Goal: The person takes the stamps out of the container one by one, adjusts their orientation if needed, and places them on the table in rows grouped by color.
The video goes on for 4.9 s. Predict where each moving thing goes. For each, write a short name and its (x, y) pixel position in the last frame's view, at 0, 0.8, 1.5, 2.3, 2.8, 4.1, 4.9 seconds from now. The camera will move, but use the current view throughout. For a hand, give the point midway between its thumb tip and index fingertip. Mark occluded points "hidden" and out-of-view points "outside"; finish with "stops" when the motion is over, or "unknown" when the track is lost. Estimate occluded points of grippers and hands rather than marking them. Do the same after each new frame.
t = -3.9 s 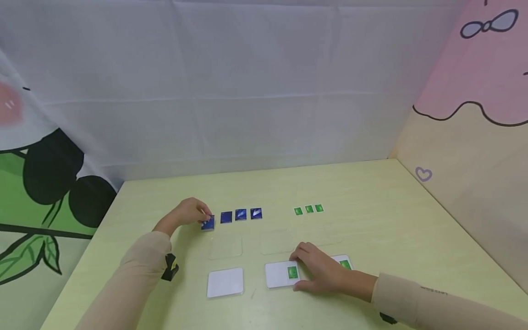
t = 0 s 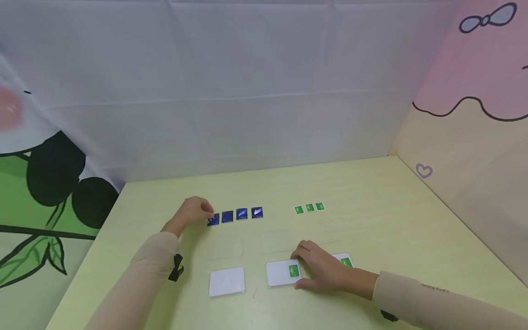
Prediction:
left hand: (207, 214) (214, 220) (217, 223) (221, 226) (225, 228) (231, 232) (239, 237)

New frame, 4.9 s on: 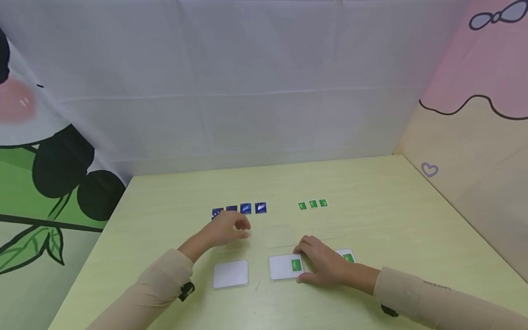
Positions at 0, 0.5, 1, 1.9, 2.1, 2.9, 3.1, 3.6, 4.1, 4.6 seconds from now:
left hand: (242, 232) (247, 235) (251, 238) (258, 241) (259, 242) (269, 250) (272, 253) (277, 255) (281, 257) (284, 260)

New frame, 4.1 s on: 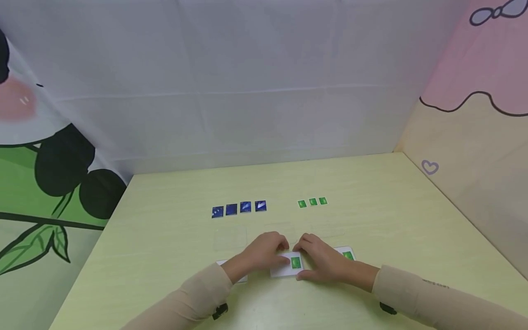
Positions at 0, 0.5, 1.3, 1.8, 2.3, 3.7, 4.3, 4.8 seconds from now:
green stamp: (296, 262) (296, 262) (296, 262) (296, 262) (293, 260) (289, 253) stops

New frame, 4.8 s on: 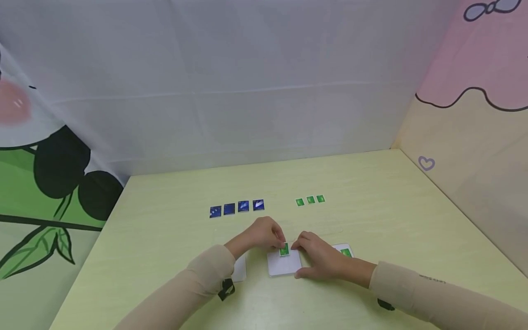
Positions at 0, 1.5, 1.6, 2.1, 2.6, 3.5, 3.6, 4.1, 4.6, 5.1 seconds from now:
green stamp: (284, 249) (281, 241) (281, 240) (282, 237) (280, 232) (283, 224) (283, 224) (284, 219) stops
left hand: (277, 245) (274, 237) (273, 236) (275, 232) (273, 228) (275, 220) (276, 219) (277, 214) stops

